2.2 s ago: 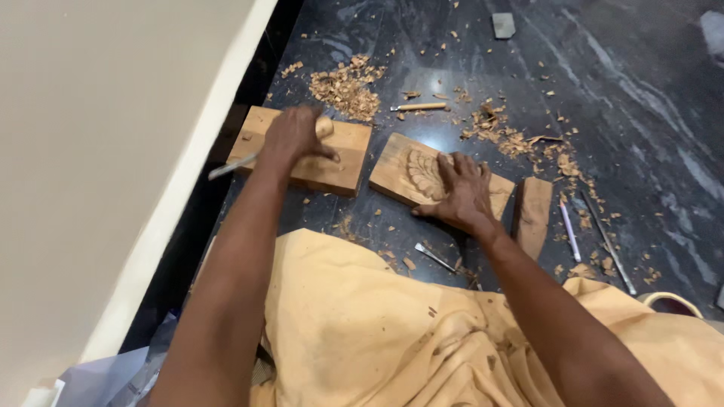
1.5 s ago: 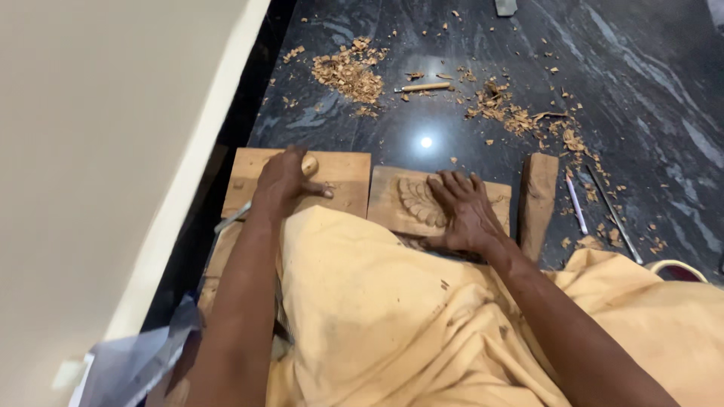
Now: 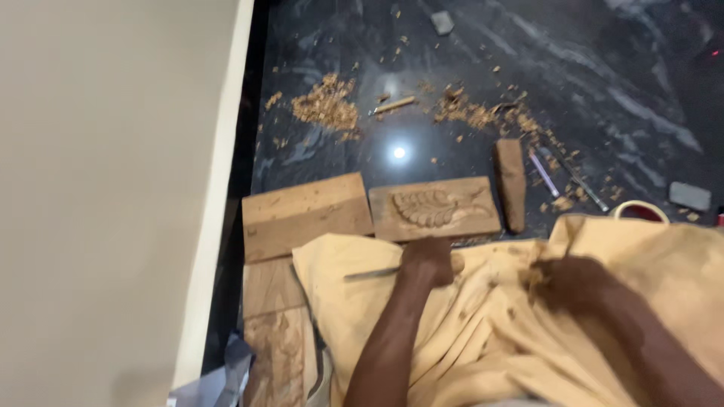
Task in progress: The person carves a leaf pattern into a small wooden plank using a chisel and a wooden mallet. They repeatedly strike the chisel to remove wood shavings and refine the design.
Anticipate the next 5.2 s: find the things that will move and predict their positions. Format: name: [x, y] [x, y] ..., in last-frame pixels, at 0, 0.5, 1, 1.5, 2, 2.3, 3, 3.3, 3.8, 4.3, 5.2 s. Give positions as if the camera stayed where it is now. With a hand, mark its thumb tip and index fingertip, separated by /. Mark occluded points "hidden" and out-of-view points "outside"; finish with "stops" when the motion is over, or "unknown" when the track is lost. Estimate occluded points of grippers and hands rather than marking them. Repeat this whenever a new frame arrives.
wooden-handled chisel: [405, 269] [401, 264] [391, 175] [481, 182] [516, 207] [514, 209] [400, 151] [372, 176] [377, 178] [379, 181] [381, 184]
wooden club mallet: [510, 184] [510, 184] [510, 184] [507, 170] [591, 189] [587, 195] [533, 214] [526, 211] [526, 210] [525, 207] [351, 109]
left hand: [446, 270]/[443, 254] [438, 281]/[434, 267] [419, 182]/[390, 152] [519, 187]/[523, 139] [548, 218]/[571, 173] [544, 222]/[564, 174] [410, 116]/[392, 106] [344, 137]/[348, 140] [346, 139]/[359, 147] [353, 143]/[362, 150] [369, 157]/[365, 151]
right hand: [538, 294]/[535, 273] [508, 297]/[512, 290] [505, 269]/[500, 255] [490, 194]/[507, 181] [593, 218]/[576, 221] [590, 220]/[578, 217] [532, 227]/[531, 228] [525, 225]/[526, 230] [524, 227]/[528, 230] [521, 229]/[528, 229] [391, 113]/[378, 93]

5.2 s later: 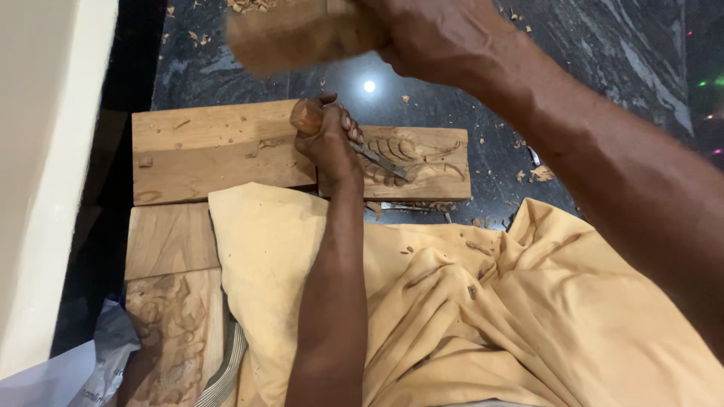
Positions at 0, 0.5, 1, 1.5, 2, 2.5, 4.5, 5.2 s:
wooden club mallet: [322, 28] [323, 57] [391, 18] [494, 150] [542, 122] hidden [328, 15] [328, 34]
left hand: [339, 104]/[335, 95] [336, 107]/[333, 99] [327, 104]/[326, 99] [322, 92]/[313, 94] [311, 90]/[329, 105] [336, 108]/[336, 109] [344, 103]/[348, 103] [341, 100]/[343, 97]
right hand: [382, 47]/[369, 11] [370, 52]/[345, 6] [383, 79]/[413, 11] [463, 187]/[489, 178] [496, 160]/[524, 147] unknown

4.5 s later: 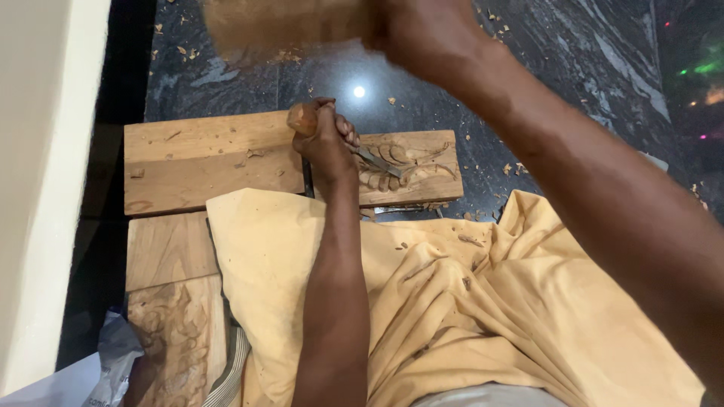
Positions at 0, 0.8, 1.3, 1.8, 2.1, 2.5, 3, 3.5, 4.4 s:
wooden-handled chisel: [345, 145] [344, 144] [355, 141] [354, 143] [357, 145] [360, 146] [346, 149] [357, 151] [361, 152]
wooden club mallet: [311, 20] [311, 39] [311, 49] [321, 37] [329, 28] [337, 18] hidden hidden hidden
left hand: [331, 106]/[335, 106] [328, 102]/[330, 99] [344, 99]/[347, 100] [338, 100]/[339, 100] [345, 101]/[347, 102] [348, 104]/[351, 105] [330, 104]/[332, 103] [346, 106]/[350, 109] [345, 108]/[349, 111]
right hand: [363, 24]/[355, 14] [368, 15]/[370, 12] [359, 29]/[353, 15] [365, 23]/[371, 8] [374, 18]/[378, 6] [349, 58]/[353, 22] [397, 31]/[403, 8] [368, 27]/[370, 15] [396, 15]/[408, 8]

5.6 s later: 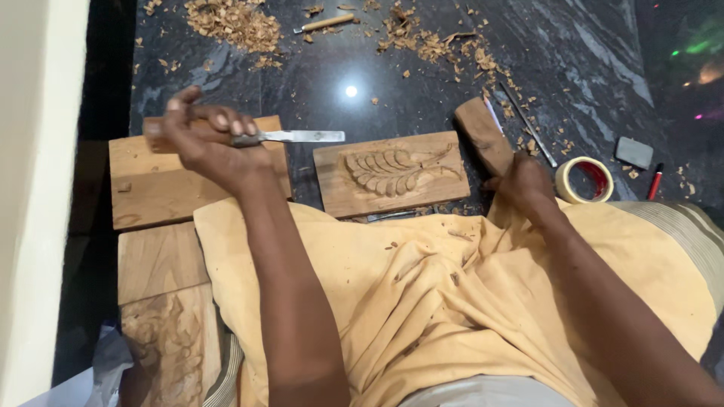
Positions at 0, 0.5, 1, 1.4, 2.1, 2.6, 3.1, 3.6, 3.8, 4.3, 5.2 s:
wooden-handled chisel: [244, 137] [237, 145] [233, 143] [231, 141] [217, 144] [221, 132] [421, 111] [446, 140] [438, 143] [434, 140] [431, 139]
small plank with carved leaf: [391, 173] [400, 156] [363, 119] [363, 119] [360, 118] [375, 159] stops
small all-metal chisel: [393, 215] [393, 215] [393, 215] [345, 204] [400, 211] stops
left hand: [173, 105]/[194, 95] [158, 121]/[181, 110] [153, 116]/[175, 105] [150, 117]/[172, 106] [136, 121]/[159, 109] [174, 88]/[175, 90] [473, 106]/[460, 49] [486, 142]/[499, 96] [480, 140]/[500, 98] [475, 145]/[484, 114] [480, 135]/[476, 115]
right hand: [487, 186]/[512, 164] [407, 203]/[408, 120] [392, 157]/[416, 113] [372, 215]/[367, 203] [390, 88]/[409, 42] [397, 168]/[441, 157] [512, 179]/[532, 146] [491, 185]/[517, 153] [490, 186]/[519, 163] [486, 179]/[514, 159] [486, 179]/[512, 159]

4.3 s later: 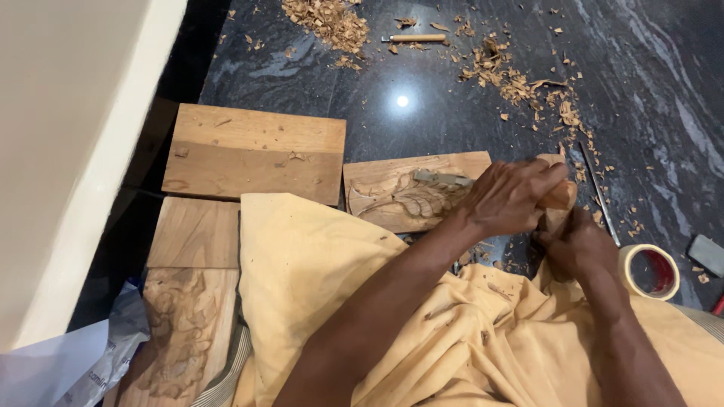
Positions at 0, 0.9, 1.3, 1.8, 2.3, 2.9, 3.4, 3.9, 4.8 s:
wooden-handled chisel: [496, 185] [492, 184] [491, 183] [489, 179] [486, 179] [487, 175] [478, 177] [492, 186] [487, 180]
wooden club mallet: [557, 211] [557, 212] [556, 212] [605, 203] [587, 205] [607, 201] [582, 206] [631, 207] [621, 201]
left hand: [539, 202]/[559, 173] [547, 193]/[550, 172] [542, 190]/[548, 171] [538, 181]/[545, 162] [537, 181]/[541, 171] [528, 183]/[543, 158] [519, 183]/[534, 158] [560, 191]/[552, 183] [528, 189]/[544, 163]
right hand: [535, 234]/[570, 220] [535, 235]/[568, 220] [537, 233]/[569, 218] [575, 223]/[607, 204] [560, 233]/[597, 214] [558, 230]/[599, 203] [560, 239]/[590, 212] [582, 223]/[608, 216] [571, 224]/[617, 209]

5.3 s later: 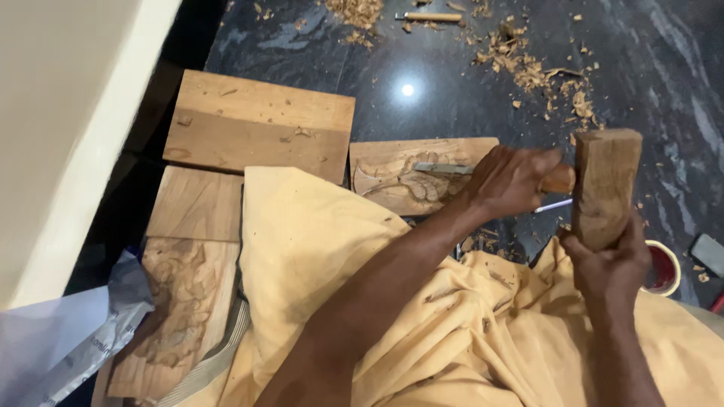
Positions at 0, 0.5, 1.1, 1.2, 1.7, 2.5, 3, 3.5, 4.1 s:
wooden-handled chisel: [494, 173] [490, 173] [495, 168] [495, 170] [491, 171] [484, 173] [486, 170] [476, 175] [494, 180]
wooden club mallet: [602, 201] [608, 207] [644, 204] [643, 204] [639, 202] [590, 216] [622, 212] [629, 217] [637, 215]
left hand: [535, 183]/[548, 170] [532, 185]/[549, 165] [547, 180]/[555, 161] [546, 179]/[554, 158] [533, 180]/[546, 162] [537, 188]/[538, 172] [530, 179]/[541, 165] [528, 194]/[529, 179] [536, 197]/[553, 189]
right hand: [575, 230]/[607, 210] [564, 232]/[605, 209] [586, 226]/[621, 215] [586, 226]/[620, 216] [581, 229]/[612, 216] [553, 241]/[595, 216] [567, 238]/[614, 216] [552, 238]/[617, 217] [570, 237]/[633, 218]

